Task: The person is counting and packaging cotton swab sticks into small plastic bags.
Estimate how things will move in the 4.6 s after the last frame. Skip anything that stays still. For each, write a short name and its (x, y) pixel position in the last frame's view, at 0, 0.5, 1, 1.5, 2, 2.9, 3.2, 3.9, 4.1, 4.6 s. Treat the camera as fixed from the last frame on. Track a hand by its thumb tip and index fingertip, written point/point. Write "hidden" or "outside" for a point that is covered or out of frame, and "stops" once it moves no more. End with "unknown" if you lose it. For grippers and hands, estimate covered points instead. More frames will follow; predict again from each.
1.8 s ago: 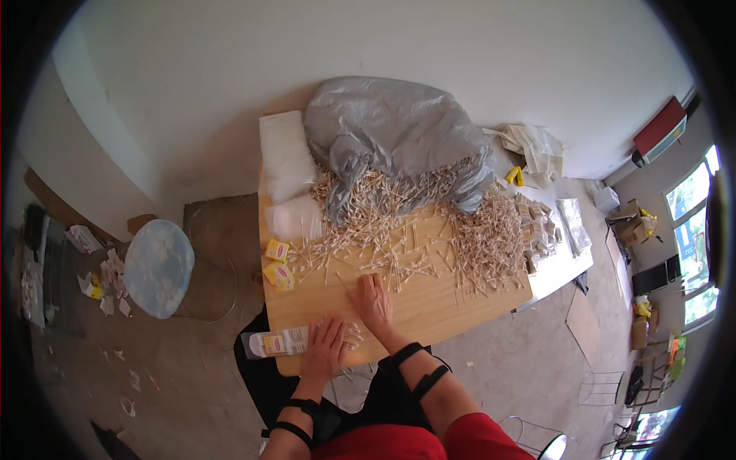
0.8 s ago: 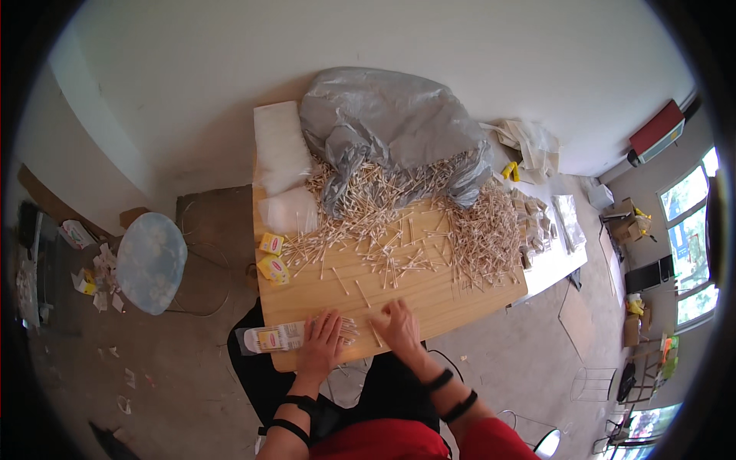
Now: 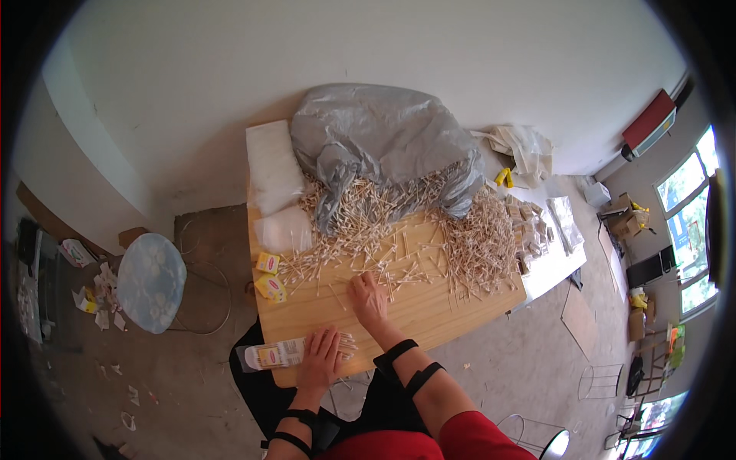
small bunch of cotton swabs: (344, 345) (345, 345) (344, 345) (339, 334) (340, 335) (336, 338) stops
left hand: (340, 356)/(337, 335) (340, 356)/(337, 336) (340, 357)/(336, 336) (331, 347)/(325, 311) (333, 343)/(317, 319) (337, 356)/(325, 327) (338, 371)/(330, 339) (341, 369)/(327, 334) (328, 371)/(321, 340) (330, 358)/(317, 319)
right hand: (350, 286)/(354, 286) (346, 312)/(349, 311) (352, 317)/(354, 315) (374, 329)/(373, 324) (370, 329)/(368, 315) (351, 355)/(347, 333) (347, 366)/(346, 341) (342, 365)/(345, 339) (342, 364)/(344, 339) (349, 340)/(350, 318)

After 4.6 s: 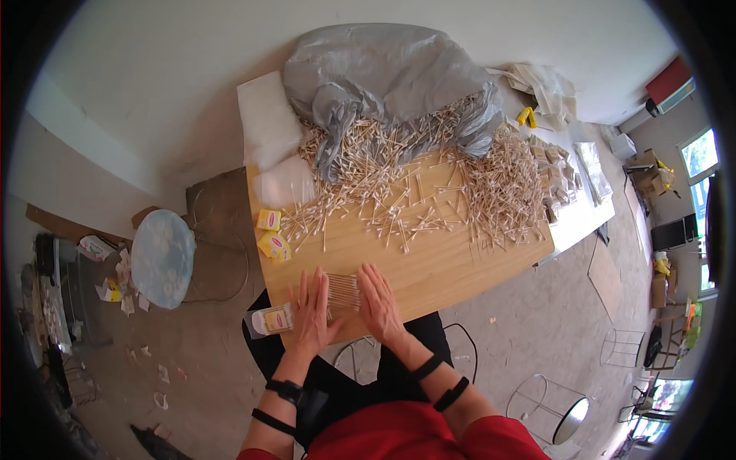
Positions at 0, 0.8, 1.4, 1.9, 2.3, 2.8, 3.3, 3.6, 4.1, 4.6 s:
small bunch of cotton swabs: (343, 292) (341, 297) (323, 306) (325, 303) (326, 301) (328, 301) (331, 300) (317, 306) (310, 308) (303, 311)
left hand: (342, 318)/(325, 277) (324, 291)/(313, 270) (306, 306)/(293, 285) (338, 358)/(320, 329) (328, 325)/(317, 294) (333, 327)/(320, 296) (309, 340)/(279, 303) (308, 339)/(276, 303) (317, 345)/(279, 303) (253, 314)/(243, 304)
right hand: (361, 297)/(360, 273) (363, 288)/(365, 267) (344, 307)/(341, 281) unknown

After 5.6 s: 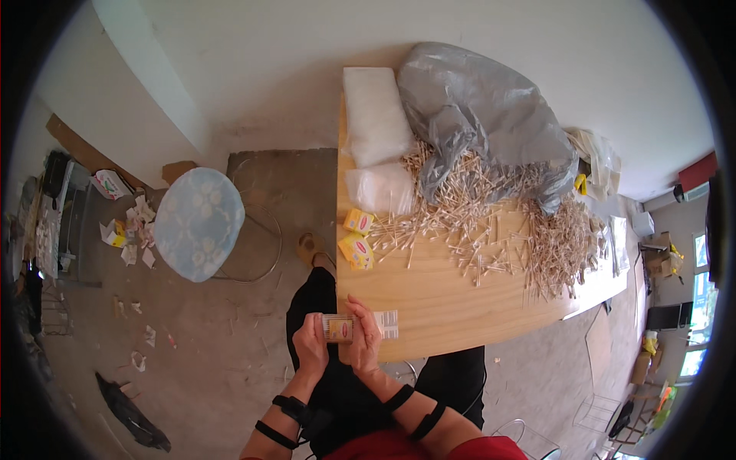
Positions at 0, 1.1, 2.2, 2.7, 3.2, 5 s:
small clear plastic bag with yellow label: (338, 328) (326, 329) (328, 319) stops
white printed card strip: (381, 325) (374, 326) (371, 322) (367, 323) stops
small bunch of cotton swabs: (338, 328) (326, 329) (327, 320) stops
left hand: (318, 316)/(321, 320) (333, 325)/(331, 318) (326, 316)/(330, 310) (319, 312)/(327, 308) stops
right hand: (357, 316)/(347, 305) (355, 317)/(350, 302) (346, 323)/(344, 307) (346, 339)/(348, 315) (349, 329)/(352, 306) (351, 327)/(347, 304)

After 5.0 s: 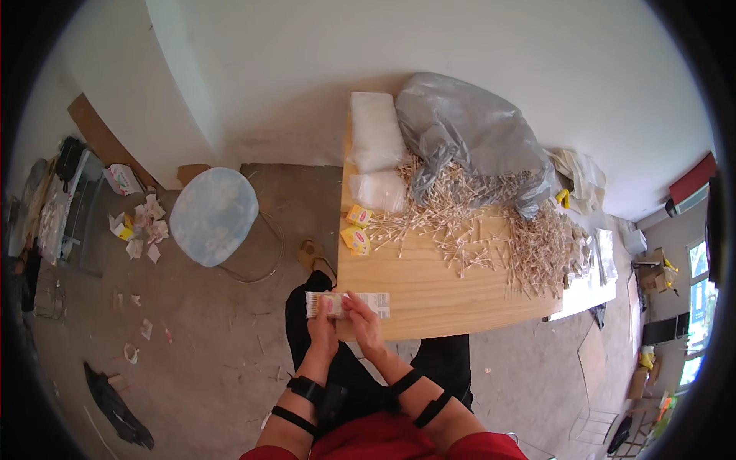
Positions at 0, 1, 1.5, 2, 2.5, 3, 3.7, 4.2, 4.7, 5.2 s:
small clear plastic bag with yellow label: (328, 305) (329, 303) (325, 304) (327, 303) (301, 305) (310, 312) (466, 376) (475, 405) (459, 407) (446, 338)
small bunch of cotton swabs: (325, 305) (327, 303) (323, 304) (325, 303) (300, 305) (308, 312) (465, 378) (474, 406) (458, 409) hidden
left hand: (323, 297)/(330, 291) (319, 295)/(331, 291) (318, 297)/(328, 291) (317, 296)/(323, 288) (288, 298)/(296, 288) (291, 309)/(304, 291) (455, 371)/(458, 358) (478, 408)/(476, 394) (470, 409)/(467, 390) (441, 338)/(438, 332)
right hand: (350, 312)/(348, 292) (355, 315)/(353, 298) (354, 305)/(348, 296) (370, 305)/(363, 298) (402, 316)/(394, 310) (333, 327)/(338, 307) (479, 368)/(483, 359) (494, 403)/(498, 401) (479, 396)/(481, 394) (458, 331)/(456, 332)

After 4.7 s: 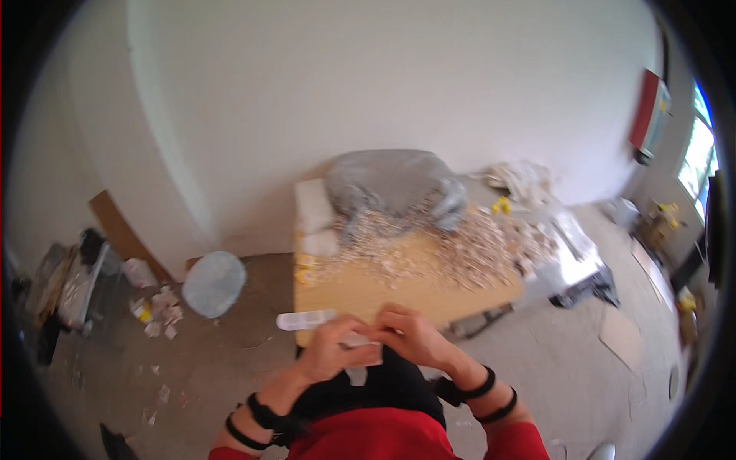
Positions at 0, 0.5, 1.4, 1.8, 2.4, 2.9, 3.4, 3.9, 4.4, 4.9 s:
small clear plastic bag with yellow label: (363, 347) (376, 323) (368, 327) (366, 327) hidden hidden hidden hidden hidden hidden
left hand: (377, 351)/(371, 336) (371, 323)/(368, 319) (362, 327)/(360, 324) (365, 330)/(363, 326) (363, 331)/(361, 327) (363, 330)/(361, 327) (363, 327)/(361, 324) (363, 332)/(362, 328) (360, 331)/(359, 327) (352, 332)/(352, 329)
right hand: (376, 335)/(378, 333) (385, 316)/(382, 316) (374, 325)/(376, 323) (370, 328)/(373, 326) (372, 332)/(372, 329) (370, 330)/(371, 327) (366, 328)/(370, 325) (368, 332)/(372, 329) (369, 339)/(360, 328) (370, 334)/(368, 331)

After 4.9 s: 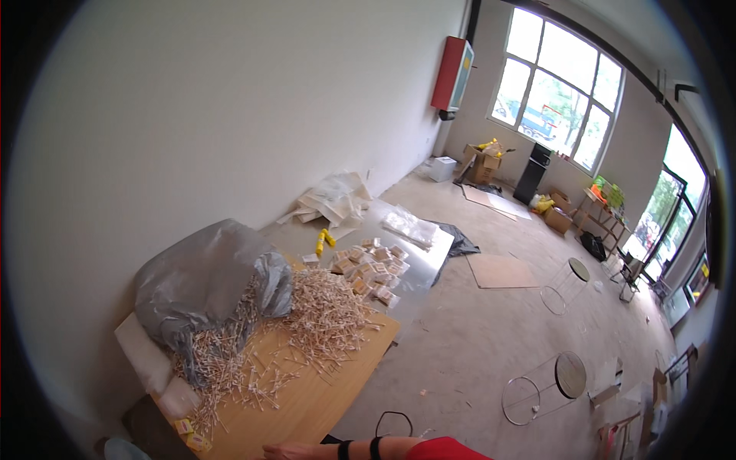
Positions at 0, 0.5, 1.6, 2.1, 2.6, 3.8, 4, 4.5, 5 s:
small clear plastic bag with yellow label: hidden hidden hidden hidden outside outside (314, 459) outside outside
left hand: outside outside outside outside outside/(289, 452) outside/(314, 454) outside/(306, 451) outside/(325, 458) outside/(324, 459)
right hand: (284, 456)/(279, 453) outside outside outside (333, 446)/(331, 447) outside/(302, 448) (325, 445)/(317, 440) outside/(305, 451) outside

